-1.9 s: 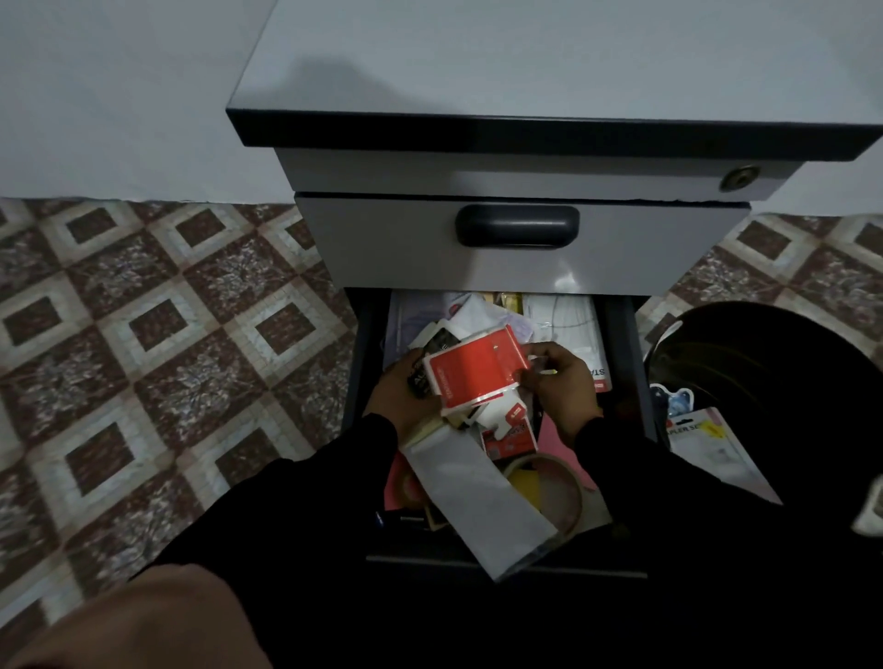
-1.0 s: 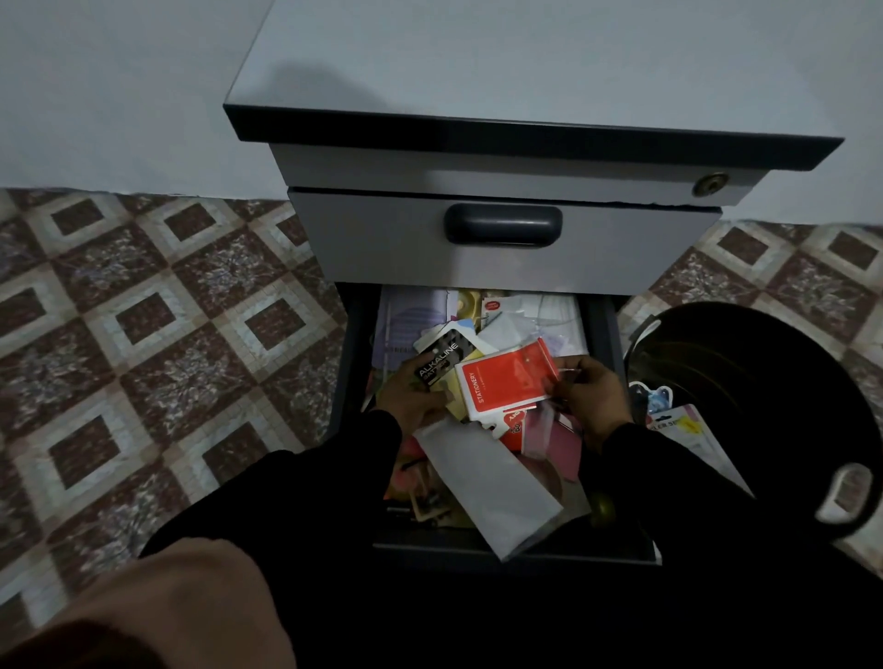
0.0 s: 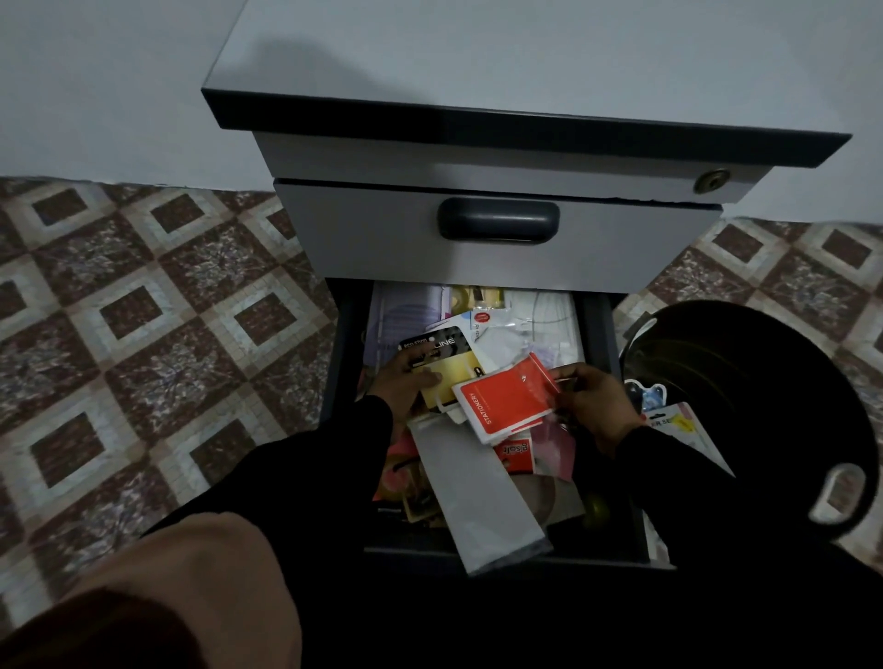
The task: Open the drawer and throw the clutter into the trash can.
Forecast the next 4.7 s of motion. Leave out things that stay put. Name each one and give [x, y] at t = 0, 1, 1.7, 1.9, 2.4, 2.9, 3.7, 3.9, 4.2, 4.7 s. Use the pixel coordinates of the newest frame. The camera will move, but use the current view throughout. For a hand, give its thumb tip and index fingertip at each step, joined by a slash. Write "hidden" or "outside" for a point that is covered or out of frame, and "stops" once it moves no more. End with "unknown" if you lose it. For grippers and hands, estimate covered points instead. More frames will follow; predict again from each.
red cards in clear plastic sleeves: [509, 397] [576, 401] [807, 417] [800, 420] [727, 453] [701, 445] stops
black and gold battery packaging: [444, 364] [415, 361] [648, 352] [669, 366] [634, 405] stops
white pouch with gold header: [476, 490] [476, 490] [476, 490] [476, 490] [476, 490] [476, 490] [465, 475] [463, 436] [470, 382] [469, 378]
left hand: [442, 381]/[440, 349] [420, 398]/[407, 347] [695, 389]/[700, 331] [715, 390]/[718, 338] [672, 388]/[661, 349] [561, 370]/[562, 328] [435, 443]/[416, 390] [429, 421]/[414, 376] [407, 382]/[386, 342] [406, 372]/[393, 322]
right hand: [551, 399]/[546, 384] [609, 399]/[619, 380] outside [870, 410]/[881, 408] [793, 421]/[798, 398] [666, 401]/[672, 366] [492, 479]/[495, 413] [495, 440]/[492, 381] [496, 396]/[505, 351] [484, 399]/[501, 355]

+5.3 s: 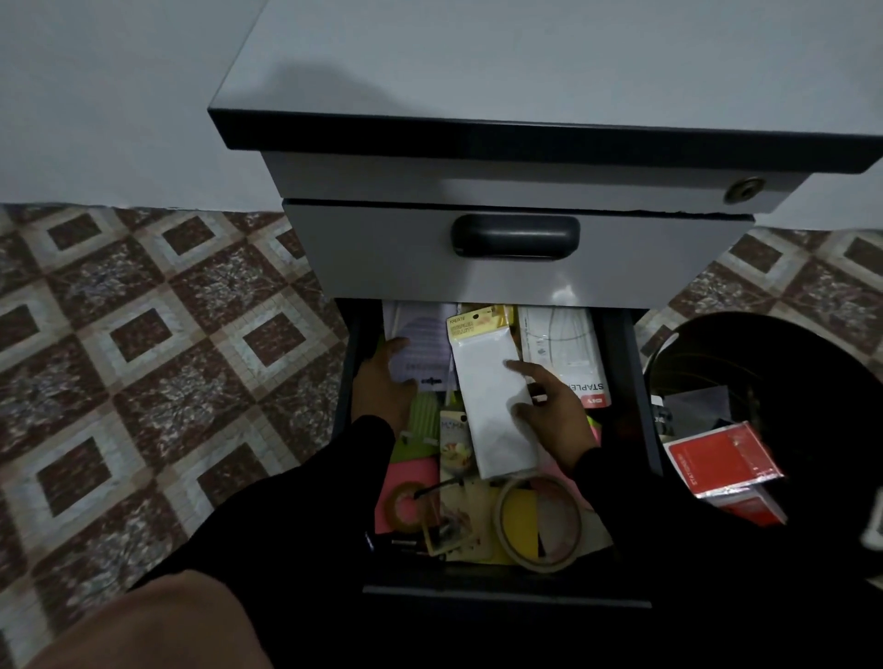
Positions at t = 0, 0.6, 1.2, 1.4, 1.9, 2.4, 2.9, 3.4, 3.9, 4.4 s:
white pouch with gold header: [493, 393] [511, 407] [595, 460] [661, 470] [801, 477] [793, 453] [744, 458] stops
lavender packaging bundle: [419, 345] [406, 350] [492, 410] [543, 407] [698, 423] [709, 414] [680, 412] stops
left hand: [403, 383]/[403, 342] [387, 382]/[388, 343] [472, 466]/[482, 400] [531, 478]/[545, 409] [721, 469]/[730, 404] [749, 431]/[746, 380] [691, 423]/[683, 373] [519, 436]/[515, 393] [473, 395]/[442, 332] [469, 380]/[448, 336]
right hand: [518, 407]/[505, 363] [534, 409]/[523, 377] [644, 473]/[626, 427] [729, 492]/[706, 439] outside outside/[871, 427] [817, 446]/[818, 412] [641, 428]/[638, 396] [529, 412]/[546, 341] [522, 406]/[518, 356]

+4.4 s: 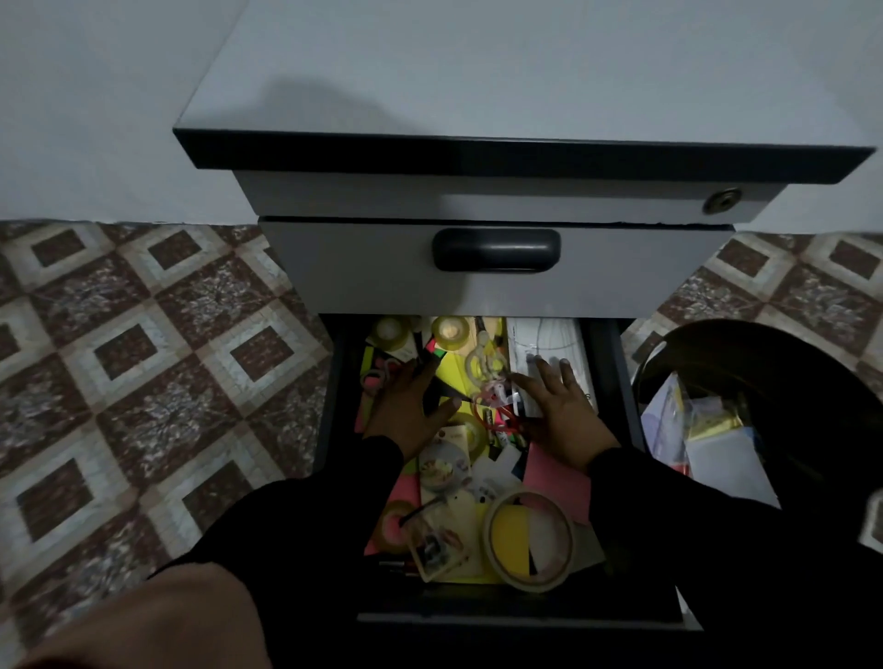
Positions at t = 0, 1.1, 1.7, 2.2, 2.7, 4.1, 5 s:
white stapler package: [548, 361] [523, 373] [515, 374] [535, 399] [643, 453] [730, 466] [730, 466]
clear plastic blister shell: [486, 390] [473, 406] [460, 423] [470, 426] [599, 523] hidden hidden
left hand: [456, 394]/[435, 349] [459, 406]/[463, 381] [451, 419]/[449, 386] [461, 434]/[460, 401] [577, 503]/[579, 455] [534, 467]/[530, 417] [448, 534]/[447, 453]
right hand: [511, 419]/[506, 367] [525, 413]/[529, 364] [527, 413]/[517, 373] [575, 435]/[554, 397] [713, 500]/[674, 450] [661, 486]/[647, 437] [514, 530]/[480, 455]

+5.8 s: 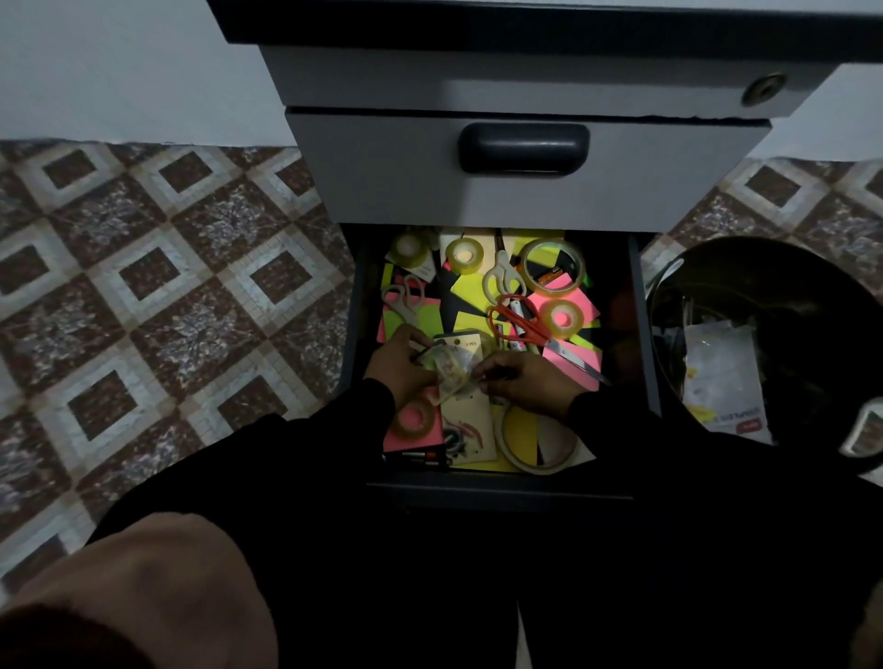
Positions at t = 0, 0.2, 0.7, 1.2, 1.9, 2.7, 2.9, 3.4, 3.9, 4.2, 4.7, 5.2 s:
small yellow-edged blister pack: [450, 363] [442, 359] [436, 345] [529, 326] [737, 323] hidden hidden hidden hidden hidden hidden hidden
cream printed backing card: [466, 400] [466, 400] [488, 355] [584, 340] [699, 372] [699, 372] [699, 372] [699, 372] [699, 372] [699, 372] [699, 372] hidden
small white hang tag: [498, 385] [498, 385] [498, 385] [498, 385] [498, 385] [498, 385] [498, 385] [498, 385] [498, 385] [501, 387] [511, 357] [626, 324]
left hand: [436, 378]/[428, 348] [431, 366]/[420, 328] [439, 349]/[428, 312] [526, 326]/[520, 293] [732, 341]/[722, 309] [429, 430]/[443, 354] [451, 445]/[461, 365] [450, 427]/[463, 360] [452, 403]/[454, 346] [454, 389]/[451, 332] [459, 377]/[450, 323] [572, 360]/[536, 321]
right hand: [482, 385]/[472, 377] [489, 380]/[476, 369] [505, 366]/[503, 332] [632, 353]/[623, 321] [847, 354]/[851, 321] [546, 426]/[520, 346] [516, 442]/[490, 362] [486, 390]/[493, 359] [518, 371]/[507, 359] [527, 377]/[509, 362] [530, 353]/[517, 337] [664, 332]/[651, 315]

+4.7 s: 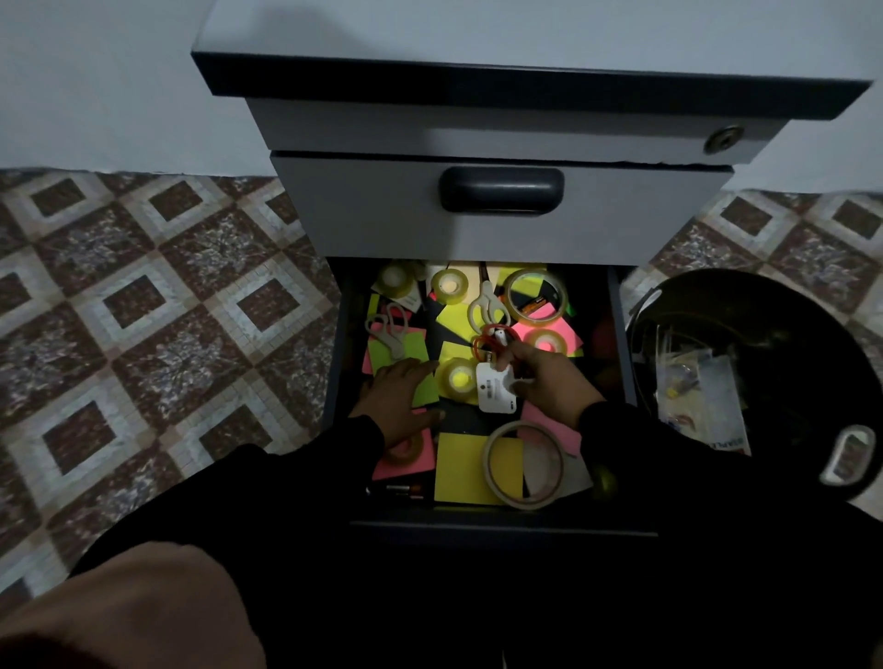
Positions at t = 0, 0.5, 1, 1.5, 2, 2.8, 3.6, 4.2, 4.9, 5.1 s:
small white hang tag: [497, 386] [607, 354] [726, 380] [712, 378] [708, 347] stops
red-handled scissors: [510, 355] [510, 355] [510, 355] [510, 355] [510, 355] [510, 355] [510, 355] [510, 355] [509, 378] [497, 373]
small yellowish tape roll: [450, 284] [450, 284] [450, 284] [450, 284] [450, 284] [450, 284] [450, 284] [450, 284] [456, 317] [456, 317]
thin clear tape ring: [534, 295] [534, 295] [534, 295] [534, 295] [534, 295] [534, 295] [534, 295] [542, 304] [553, 314] [546, 318]
left hand: [443, 408]/[435, 353] [554, 393]/[520, 352] [671, 397]/[662, 338] [650, 400]/[649, 344] [504, 427]/[488, 348] [410, 460]/[437, 383] [415, 401]/[427, 371] [460, 310]/[438, 265] [452, 343]/[436, 304] [448, 363]/[435, 302]
right hand: [514, 384]/[501, 368] [644, 364]/[630, 347] [794, 392]/[785, 375] [749, 401]/[748, 382] [583, 413]/[571, 365] [520, 470]/[498, 371] [490, 391]/[502, 349] [472, 306]/[485, 265] [473, 343]/[484, 299] [478, 367]/[481, 312]

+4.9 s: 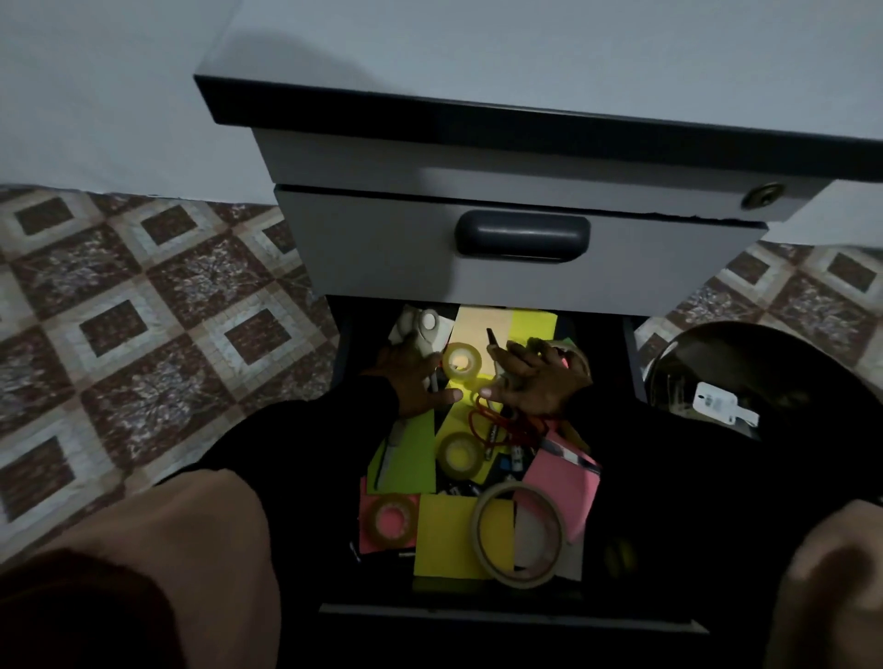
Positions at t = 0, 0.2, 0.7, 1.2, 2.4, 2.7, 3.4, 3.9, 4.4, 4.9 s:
black round trash can: [770, 414] [770, 414] [770, 414] [770, 414] [770, 414] [770, 414] [769, 441] [810, 398] [828, 340] [870, 347]
large tape ring: [517, 532] [517, 532] [517, 531] [508, 518] [503, 483] [502, 474] [502, 474] hidden hidden hidden
red-handled scissors: [517, 430] [505, 426] [511, 411] [511, 411] [511, 411] [511, 411] [511, 411] [511, 411] hidden hidden
left hand: [457, 390]/[439, 347] [452, 412]/[439, 345] [424, 551]/[446, 444] [418, 544]/[435, 454] [665, 495]/[638, 394] [720, 532]/[693, 467] [727, 527]/[692, 445] [785, 475]/[711, 379] [767, 384]/[725, 316] [775, 402]/[744, 322]
right hand: [480, 392]/[490, 342] [486, 419]/[489, 358] [545, 578]/[493, 458] [540, 565]/[498, 453] [743, 509]/[740, 388] [844, 541]/[834, 461] outside outside outside outside

